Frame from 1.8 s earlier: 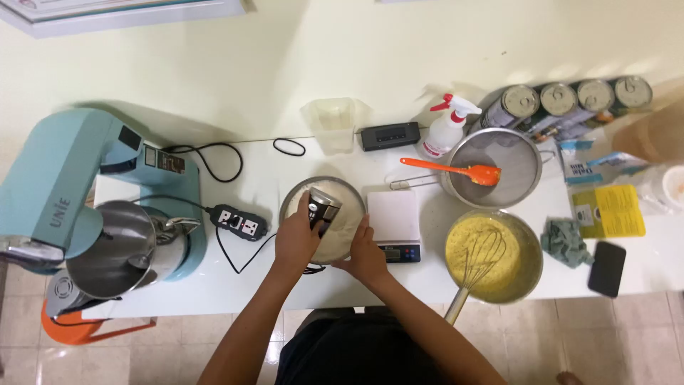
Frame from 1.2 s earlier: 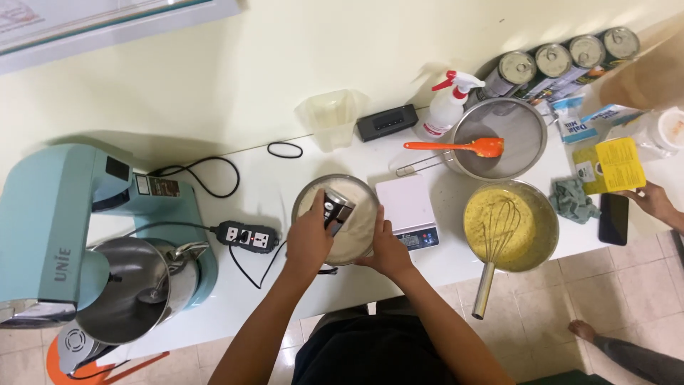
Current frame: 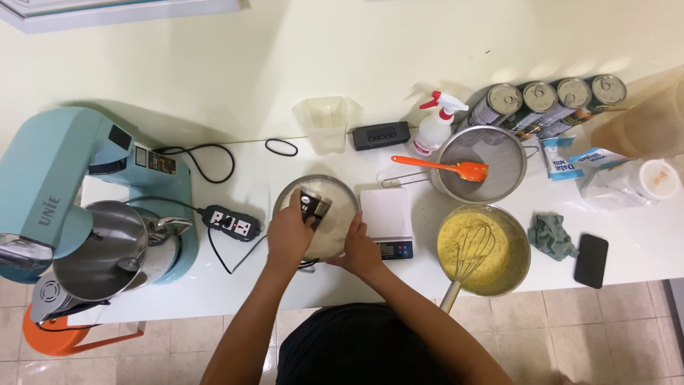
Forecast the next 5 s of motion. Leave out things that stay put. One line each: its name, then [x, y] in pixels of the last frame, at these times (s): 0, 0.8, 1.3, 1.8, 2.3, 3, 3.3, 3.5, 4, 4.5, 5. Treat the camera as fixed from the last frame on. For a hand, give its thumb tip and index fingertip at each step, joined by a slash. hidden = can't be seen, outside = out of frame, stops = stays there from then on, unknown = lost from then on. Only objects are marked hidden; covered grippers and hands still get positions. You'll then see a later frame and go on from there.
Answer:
black and silver electric hand mixer: [310, 211] [320, 215] [324, 204] [311, 228] [311, 199] [312, 229] [314, 212] [326, 207] [294, 228] [310, 225] [314, 216]
left hand: [311, 221]/[297, 191] [325, 225]/[314, 189] [328, 213]/[317, 180] [313, 241]/[305, 204] [314, 208]/[301, 176] [312, 241]/[306, 204] [317, 223]/[306, 187] [326, 218]/[317, 182] [295, 238]/[284, 203] [312, 234]/[303, 200] [316, 228]/[301, 195]
right hand: [327, 265]/[362, 212] [345, 228]/[348, 202] [368, 229]/[368, 216] [349, 235]/[361, 212] [368, 228]/[368, 210] [357, 222]/[357, 196] [367, 210]/[363, 192] [360, 244]/[359, 226] [346, 234]/[353, 210] [349, 243]/[363, 216] [340, 265]/[365, 209]

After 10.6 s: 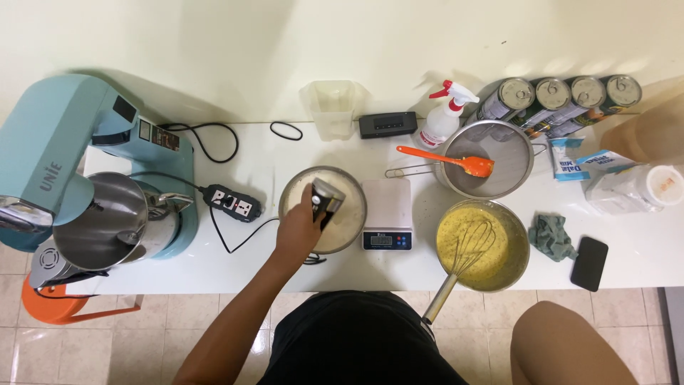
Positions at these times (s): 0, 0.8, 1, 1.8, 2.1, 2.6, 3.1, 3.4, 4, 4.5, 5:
black and silver electric hand mixer: [323, 204] [337, 192] [336, 194] [315, 213] [316, 203] [320, 197] [320, 211] [320, 205] [335, 193] [324, 216] [304, 197]
left hand: [322, 217]/[307, 185] [333, 203]/[327, 172] [334, 205]/[330, 174] [315, 224]/[307, 190] [315, 214]/[302, 183] [321, 210]/[305, 180] [321, 220]/[304, 188] [320, 216]/[305, 185] [336, 202]/[320, 173] [324, 226]/[311, 195] [307, 206]/[293, 179]

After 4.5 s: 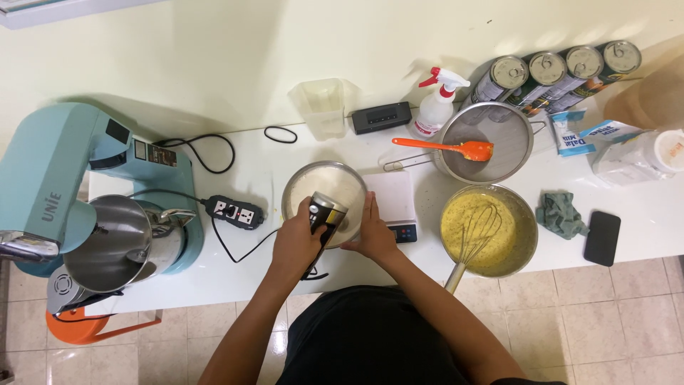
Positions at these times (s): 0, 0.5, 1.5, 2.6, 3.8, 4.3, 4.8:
black and silver electric hand mixer: [323, 218] [301, 201] [317, 206] [311, 202] [310, 210] [311, 199] [320, 190]
left hand: [324, 228]/[308, 199] [305, 210]/[288, 184] [303, 197]/[306, 188] [318, 214]/[296, 187] [319, 220]/[290, 182] [317, 207]/[284, 169] [326, 202]/[302, 162]

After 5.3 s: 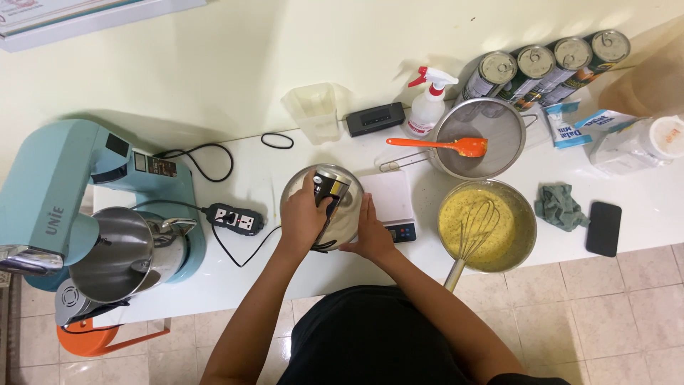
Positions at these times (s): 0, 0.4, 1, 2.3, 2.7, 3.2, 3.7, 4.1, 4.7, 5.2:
black and silver electric hand mixer: [327, 192] [318, 217] [319, 197] [318, 208] [317, 210] [316, 201] [312, 199] [325, 196] [312, 222] [305, 200]
left hand: [330, 200]/[313, 173] [322, 223]/[304, 195] [321, 206]/[302, 180] [321, 217]/[302, 189] [317, 218]/[300, 191] [317, 210]/[298, 183] [315, 205]/[300, 182] [328, 201]/[312, 176] [315, 232]/[299, 203] [308, 209]/[290, 182]
right hand: [340, 251]/[370, 193] [340, 251]/[369, 193] [341, 252]/[369, 194] [341, 251]/[369, 193] [341, 252]/[369, 194] [341, 252]/[369, 193] [355, 226]/[365, 199] [354, 227]/[363, 199] [355, 227]/[363, 199] [356, 223]/[356, 201]

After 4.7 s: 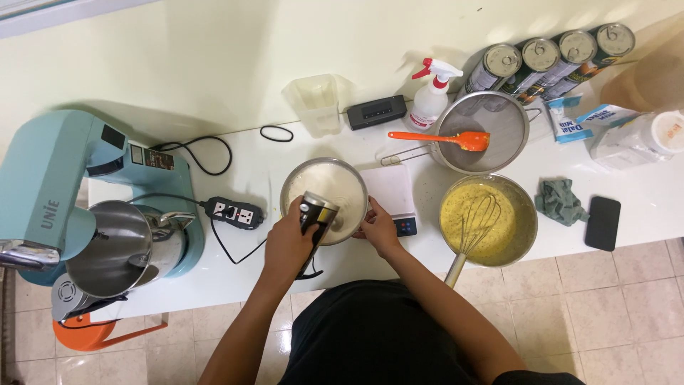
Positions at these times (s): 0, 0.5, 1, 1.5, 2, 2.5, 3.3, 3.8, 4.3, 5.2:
black and silver electric hand mixer: [314, 216] [307, 194] [321, 195] [320, 200] [300, 198] [295, 194] [301, 191] [313, 187] [296, 199] [319, 180]
metal bowl of white cream: [324, 201] [325, 200] [319, 211] [318, 211] [309, 206] [312, 196] [320, 194] [320, 193] [328, 198] [322, 196]
left hand: [318, 226]/[302, 197] [310, 203]/[292, 175] [322, 207]/[306, 178] [322, 210]/[305, 181] [303, 206]/[288, 179] [296, 202]/[287, 172] [302, 200]/[288, 171] [314, 197]/[299, 167] [300, 208]/[284, 180] [320, 192]/[306, 163]
right hand: [357, 221]/[365, 194] [358, 217]/[357, 195] [361, 204]/[359, 193] [352, 207]/[354, 186] [353, 208]/[354, 192] [337, 230]/[349, 213] [348, 220]/[354, 208] [358, 199]/[361, 184] [351, 227]/[360, 216] [358, 211]/[363, 189]

